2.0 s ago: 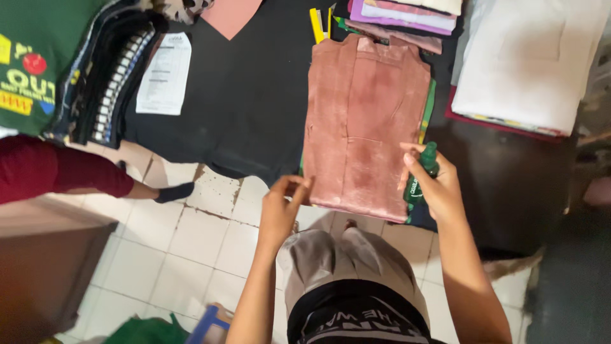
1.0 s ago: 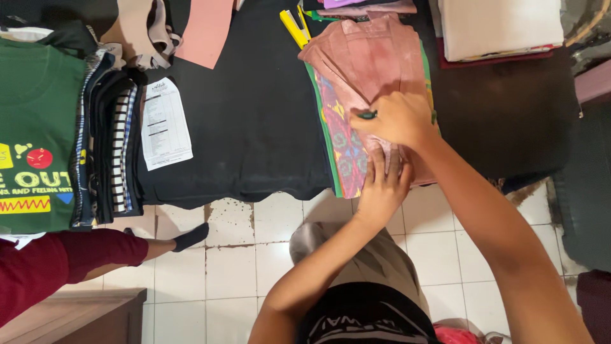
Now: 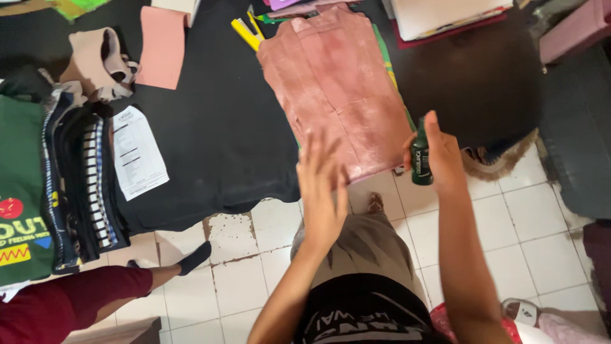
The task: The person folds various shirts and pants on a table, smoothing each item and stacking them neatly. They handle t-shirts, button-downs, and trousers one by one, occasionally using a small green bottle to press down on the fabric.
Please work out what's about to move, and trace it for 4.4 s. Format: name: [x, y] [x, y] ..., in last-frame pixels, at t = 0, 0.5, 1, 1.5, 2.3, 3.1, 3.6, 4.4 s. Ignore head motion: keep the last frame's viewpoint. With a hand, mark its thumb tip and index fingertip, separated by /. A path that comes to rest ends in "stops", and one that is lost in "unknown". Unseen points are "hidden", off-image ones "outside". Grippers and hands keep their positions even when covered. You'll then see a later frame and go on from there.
small green spray bottle: [421, 158] [431, 170] [442, 165] [389, 133] [375, 107] [402, 134] [417, 154] [435, 129]
stack of folded clothes with pink satin top: [336, 96] [340, 102] [340, 102] [329, 96] [324, 100] [319, 100] [317, 97] [320, 110]
left hand: [341, 176]/[334, 155] [386, 180]/[389, 131] [392, 150]/[385, 127] [308, 138]/[302, 122] [291, 148]/[289, 132] [298, 143]/[301, 132] [328, 138]/[318, 122] [387, 178]/[382, 143]
right hand: [433, 114]/[409, 147] [422, 152]/[427, 145] [446, 134]/[432, 139] [382, 92]/[378, 127] [359, 73]/[364, 104] [388, 112]/[394, 140] [408, 119]/[405, 148] [425, 106]/[414, 114]

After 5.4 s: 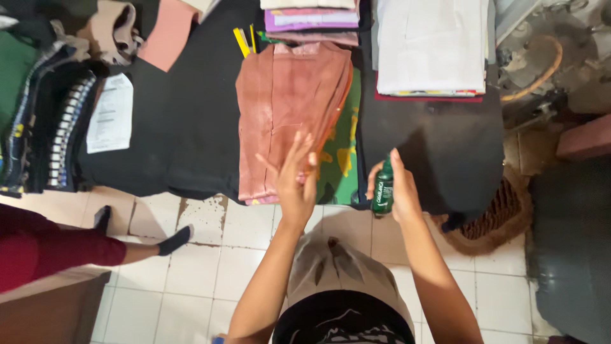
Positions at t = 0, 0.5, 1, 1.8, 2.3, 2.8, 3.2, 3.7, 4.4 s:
small green spray bottle: [384, 188] [351, 123] [351, 113] [362, 120] [364, 178] [384, 193] [392, 200] [374, 170] [357, 127]
stack of folded clothes with pink satin top: [297, 124] [303, 110] [303, 110] [302, 112] [296, 116] [298, 116] [298, 116] [300, 116] [295, 117]
left hand: [313, 162]/[311, 143] [284, 138]/[285, 124] [278, 132]/[281, 121] [281, 136]/[285, 124] [304, 145]/[306, 132] [347, 199]/[347, 152] [348, 191]/[344, 154] [308, 145]/[306, 137] [278, 140]/[285, 131]
right hand: [397, 151]/[374, 177] [353, 91]/[343, 121] [350, 88]/[348, 119] [353, 109]/[359, 137] [364, 152]/[360, 177] [389, 167]/[378, 187] [395, 173]/[383, 192] [374, 138]/[362, 167] [362, 85]/[350, 115]

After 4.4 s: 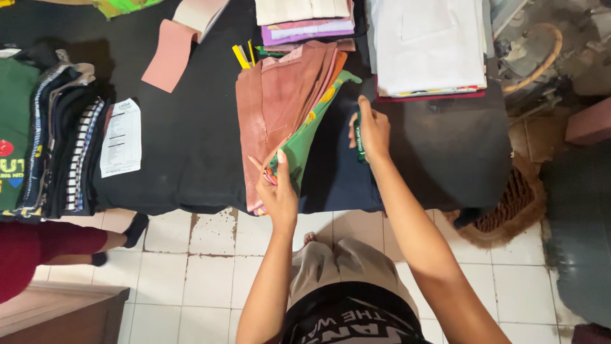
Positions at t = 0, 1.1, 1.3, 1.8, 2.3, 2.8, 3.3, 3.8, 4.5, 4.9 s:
small green spray bottle: [360, 137] [390, 177] [387, 182] [193, 159] [120, 114] [93, 88] [93, 88] [93, 88] [93, 88] hidden
stack of folded clothes with pink satin top: [298, 129] [302, 132] [302, 132] [302, 132] [302, 132] [302, 132] [306, 124] [283, 119] stops
left hand: [283, 153]/[290, 144] [357, 196]/[351, 169] [368, 205]/[362, 171] [213, 152]/[192, 131] [139, 152]/[116, 136] [235, 124]/[228, 105] [288, 110]/[265, 98] [272, 119]/[250, 98] [323, 146]/[296, 114] [325, 151]/[298, 119]
right hand: [362, 94]/[352, 123] [380, 162]/[385, 184] [391, 156]/[390, 178] [257, 134]/[248, 131] [147, 99]/[148, 104] [288, 81]/[298, 67] [328, 109]/[344, 76] [327, 124]/[351, 93] [313, 105]/[317, 77] [296, 93]/[297, 65]

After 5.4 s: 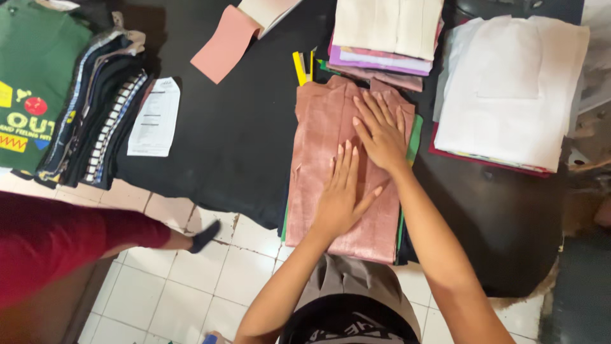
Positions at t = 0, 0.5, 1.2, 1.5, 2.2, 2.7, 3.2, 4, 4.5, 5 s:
left hand: [379, 191]/[352, 148] [336, 199]/[331, 168] [307, 184]/[296, 159] [323, 187]/[310, 162] [283, 200]/[290, 188] [288, 217]/[295, 210] [288, 222]/[297, 217] [291, 230]/[297, 226] [294, 238]/[295, 224] [297, 239]/[294, 225]
right hand: [357, 126]/[359, 101] [371, 207]/[383, 176] [354, 192]/[370, 161] [326, 177]/[329, 150] [371, 209]/[383, 179] [320, 243]/[320, 209] [327, 235]/[319, 206] [329, 269]/[326, 256] [362, 252]/[356, 241] [360, 251]/[349, 239]

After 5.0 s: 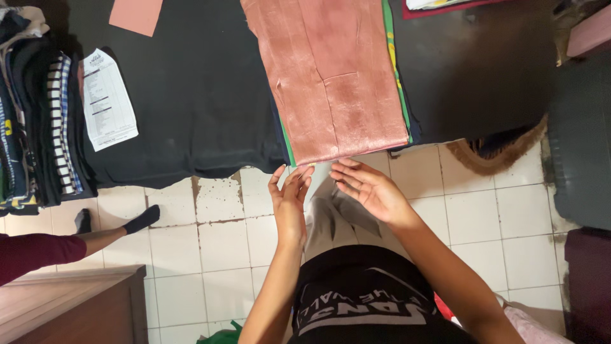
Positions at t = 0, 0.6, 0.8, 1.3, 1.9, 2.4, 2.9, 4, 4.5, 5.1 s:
stack of folded clothes with pink satin top: [330, 67] [323, 75] [323, 72] [335, 71] [326, 77] [325, 75] [324, 69] [327, 82] [327, 82] [329, 75]
left hand: [291, 180]/[284, 168] [299, 173]/[305, 160] [290, 169]/[299, 156] [273, 114]/[297, 126] [295, 74]/[275, 86] [296, 76]/[276, 87] [279, 86]/[255, 83] [291, 42]/[263, 14] [255, 106]/[248, 100] [272, 104]/[276, 127]
right hand: [358, 170]/[344, 163] [351, 172]/[346, 160] [365, 169]/[366, 154] [442, 90]/[405, 103] [360, 70]/[367, 59] [363, 71]/[375, 49] [361, 70]/[393, 45] [333, 50]/[341, 14] [399, 78]/[417, 64] [371, 91]/[398, 91]

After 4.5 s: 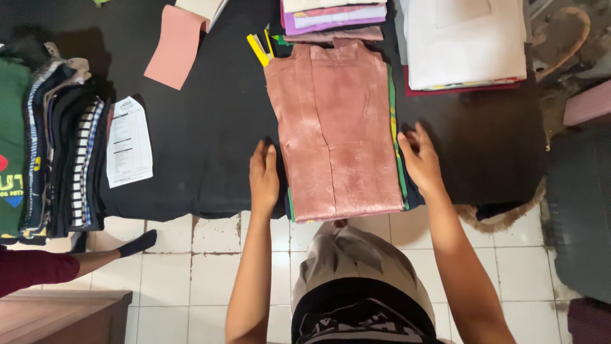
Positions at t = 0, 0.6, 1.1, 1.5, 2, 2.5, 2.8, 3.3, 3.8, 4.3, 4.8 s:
stack of folded clothes with pink satin top: [337, 132] [338, 127] [340, 125] [342, 163] [394, 118] outside outside outside outside stops
left hand: [269, 150]/[262, 143] [285, 150]/[285, 168] [306, 145]/[293, 144] [313, 186]/[298, 166] [365, 148]/[349, 121] outside outside [409, 8]/outside outside outside outside
right hand: [400, 134]/[417, 122] [375, 144]/[399, 144] [378, 140]/[392, 133] [378, 179]/[390, 153] [445, 138]/[468, 102] outside outside outside outside outside outside

